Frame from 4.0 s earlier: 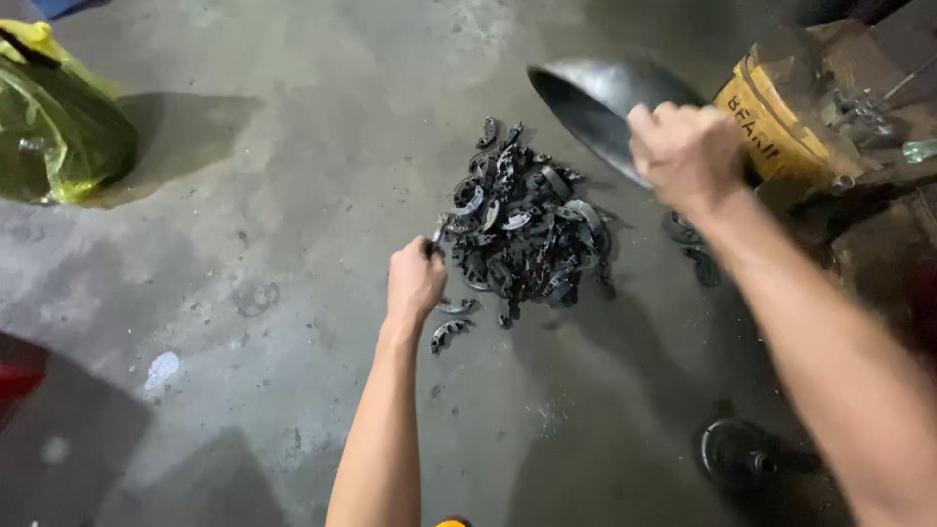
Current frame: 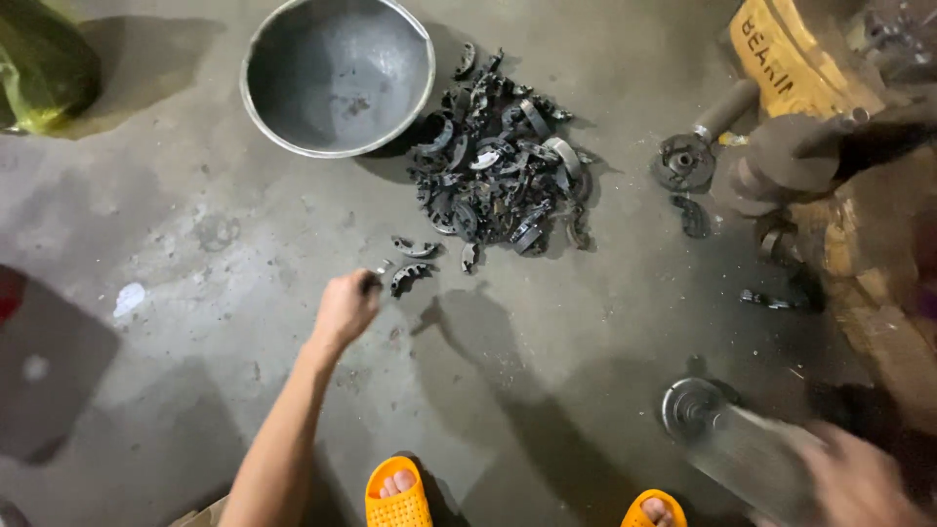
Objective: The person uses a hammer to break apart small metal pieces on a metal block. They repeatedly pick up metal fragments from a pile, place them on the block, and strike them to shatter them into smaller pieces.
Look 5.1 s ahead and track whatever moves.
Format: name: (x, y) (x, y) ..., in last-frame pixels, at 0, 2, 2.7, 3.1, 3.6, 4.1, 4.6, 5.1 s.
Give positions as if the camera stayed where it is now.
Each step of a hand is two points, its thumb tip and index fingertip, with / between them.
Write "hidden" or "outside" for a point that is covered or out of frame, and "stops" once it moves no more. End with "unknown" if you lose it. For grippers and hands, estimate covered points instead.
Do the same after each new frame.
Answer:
rectangular metal block: (754, 461) (551, 264) (551, 264) (551, 264) (551, 264) (480, 282) (478, 268) (478, 268)
steel hammer: hidden (769, 491) (610, 283) stops
thin steel punch: (376, 275) (411, 267) (430, 255) (454, 261) (560, 251) (695, 265) (704, 260) (704, 260)
left hand: (373, 291)/(374, 287) (411, 281)/(411, 274) (415, 275)/(419, 265) (436, 279)/(438, 274) (556, 278)/(556, 266) (451, 315)/(441, 307) (405, 319)/(395, 314) (360, 229)/(337, 200)
right hand: (796, 446)/(820, 436) (718, 487)/(761, 435) (675, 216)/(701, 209) (683, 231)/(704, 219) (646, 302)/(651, 270) (696, 281)/(696, 267) (608, 306)/(626, 305) (604, 310)/(623, 313)

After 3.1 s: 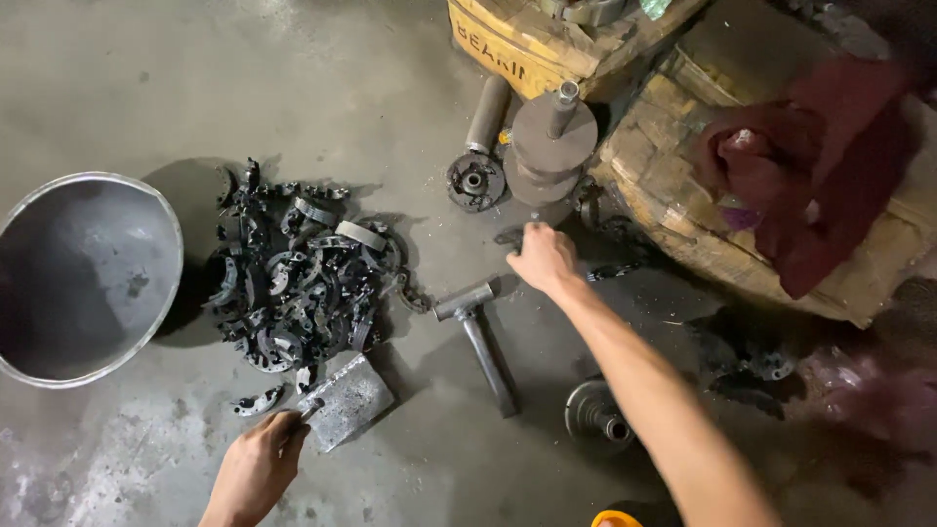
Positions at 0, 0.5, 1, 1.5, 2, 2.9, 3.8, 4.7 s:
steel hammer: (477, 337) (477, 337) (477, 337) (477, 337) (480, 337) (480, 331) (352, 385) (330, 368)
thin steel punch: (307, 411) (386, 372) (554, 277) stops
dark curved clutch shoe: (268, 438) (268, 438) (268, 438) (268, 438) (268, 438) (251, 427) (350, 391) (363, 384)
left hand: (300, 436)/(300, 429) (396, 398)/(400, 375) (332, 465)/(324, 456) (305, 477)/(293, 476) (197, 424)/(152, 410) (250, 444)/(223, 440) (359, 400)/(343, 394) (366, 396)/(349, 405)
right hand: (524, 256)/(537, 235) (498, 367)/(492, 331) (563, 290)/(558, 276) (496, 355)/(515, 342) (495, 361)/(513, 353) (492, 356)/(513, 336) (390, 410)/(408, 396) (355, 392)/(378, 387)

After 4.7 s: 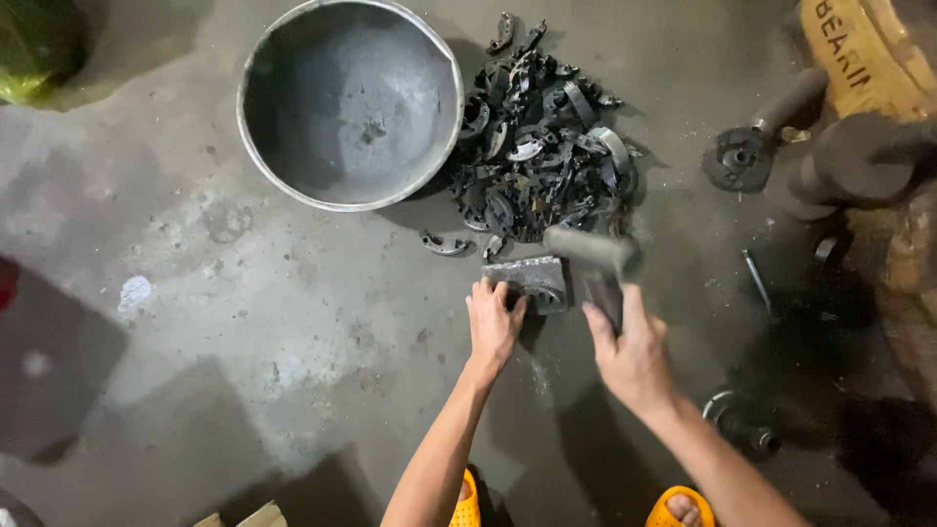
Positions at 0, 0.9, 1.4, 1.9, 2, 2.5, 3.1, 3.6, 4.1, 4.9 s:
steel hammer: (599, 278) (635, 300) (573, 297) (586, 282) (597, 284) (593, 304) (541, 280) (587, 285) (633, 280) (635, 267)
dark curved clutch shoe: (530, 293) (530, 297) (531, 292) (526, 296) (524, 301) (509, 298) (506, 293) (502, 294) (446, 229) (380, 161)
left hand: (529, 305)/(511, 304) (526, 306)/(506, 307) (524, 303)/(504, 306) (521, 308)/(501, 311) (519, 310)/(501, 312) (525, 333)/(520, 312) (517, 323)/(508, 310) (514, 325)/(507, 315) (444, 250)/(436, 239) (420, 267)/(431, 241)
right hand: (582, 305)/(598, 311) (587, 314)/(603, 340) (574, 327)/(590, 321) (583, 322)/(602, 308) (596, 319)/(610, 317) (589, 332)/(601, 346) (550, 312)/(564, 299) (572, 312)/(585, 318) (631, 311)/(648, 320) (632, 298)/(650, 309)

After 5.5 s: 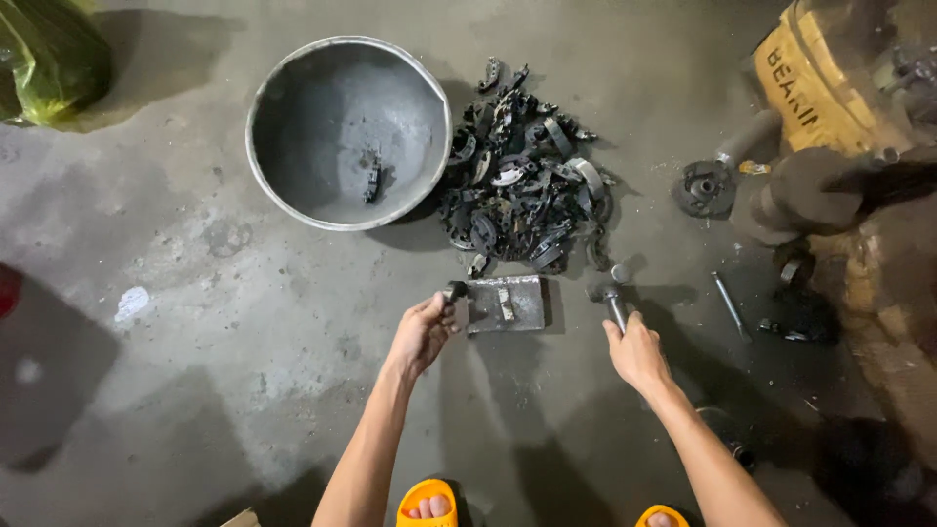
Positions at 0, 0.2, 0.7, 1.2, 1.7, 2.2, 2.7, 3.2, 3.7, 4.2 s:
steel hammer: (613, 300) (617, 299) (611, 305) (571, 296) (548, 303) (532, 293) (526, 281) (551, 267) (586, 270) (602, 297)
grey curved clutch shoe: (454, 294) (463, 287) (489, 292) (512, 302) (509, 307) (506, 312) (508, 307) (510, 311) (506, 310) (505, 319)
left hand: (445, 295)/(452, 300) (449, 291)/(454, 301) (481, 307)/(481, 292) (504, 313)/(492, 306) (505, 312)/(492, 311) (503, 314)/(488, 313) (506, 315)/(489, 315) (505, 317)/(489, 319) (501, 324)/(487, 321) (499, 315)/(489, 301)
right hand: (608, 324)/(625, 327) (608, 323)/(628, 323) (606, 330)/(623, 330) (550, 316)/(565, 313) (548, 331)/(560, 323) (545, 321)/(558, 310) (541, 317)/(555, 308) (550, 308)/(564, 308) (578, 314)/(592, 323) (613, 321)/(619, 316)

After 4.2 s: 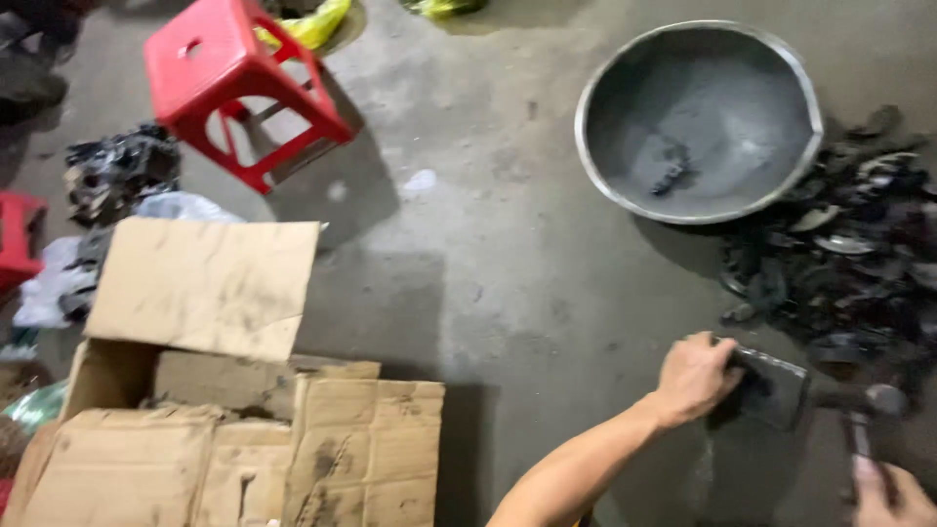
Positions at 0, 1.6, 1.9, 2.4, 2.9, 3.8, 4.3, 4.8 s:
steel hammer: (858, 427) (777, 417) (842, 456) (821, 440) (785, 408) (840, 427) (839, 396) (854, 402)
grey curved clutch shoe: (751, 381) (736, 363) (739, 366) (748, 369) (748, 369) (736, 395) (737, 388) (736, 386)
left hand: (735, 370)/(731, 350) (726, 396)/(727, 378) (729, 398)/(728, 380) (727, 397)/(729, 382) (727, 401)/(727, 386) (722, 401)/(711, 376) (723, 390)/(700, 380) (718, 391)/(695, 382)
right hand: (857, 462)/(869, 462) (775, 440)/(793, 443) (810, 417)/(819, 443) (802, 421)/(812, 434) (781, 413)/(787, 427) (838, 468)/(862, 467) (834, 432)/(855, 444) (844, 438)/(871, 436)

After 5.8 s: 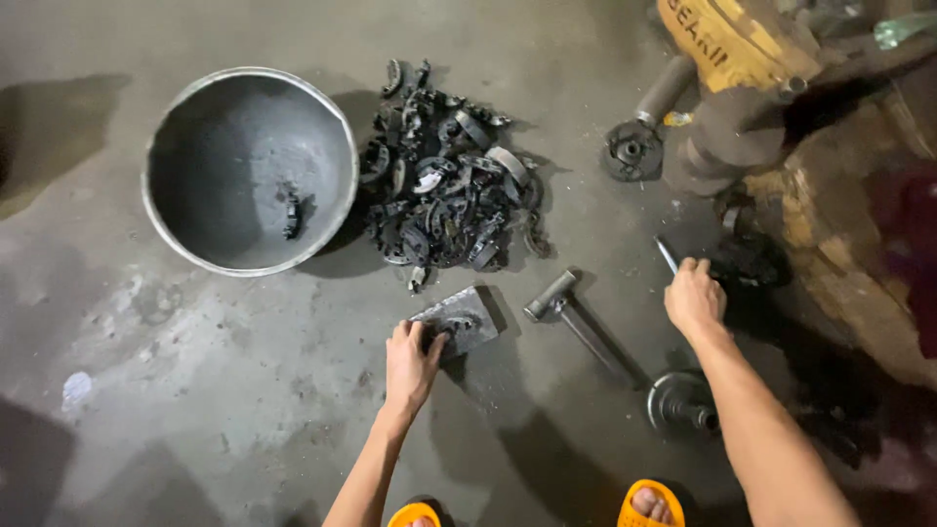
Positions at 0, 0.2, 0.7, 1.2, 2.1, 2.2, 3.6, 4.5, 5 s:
steel hammer: (574, 318) (574, 318) (559, 306) (559, 312) (559, 313) (555, 308) (515, 320) (495, 323) (495, 302)
thin steel punch: (671, 262) (601, 274) (396, 301) (426, 300) (441, 305) (441, 305) (437, 302) (443, 313) (449, 309)
left hand: (447, 338)/(431, 334) (454, 326)/(437, 309) (421, 304)/(420, 290) (441, 309)/(447, 303) (448, 315)/(455, 313) (445, 319)/(457, 308) (447, 317)/(455, 311) (445, 339)/(463, 319) (453, 333)/(457, 317)
right hand: (674, 289)/(683, 278) (598, 304)/(602, 297) (571, 342)/(584, 322) (570, 344)/(580, 327) (570, 346)/(577, 323) (565, 340)/(570, 322) (518, 350)/(514, 318) (503, 351)/(498, 315) (505, 334)/(498, 295)

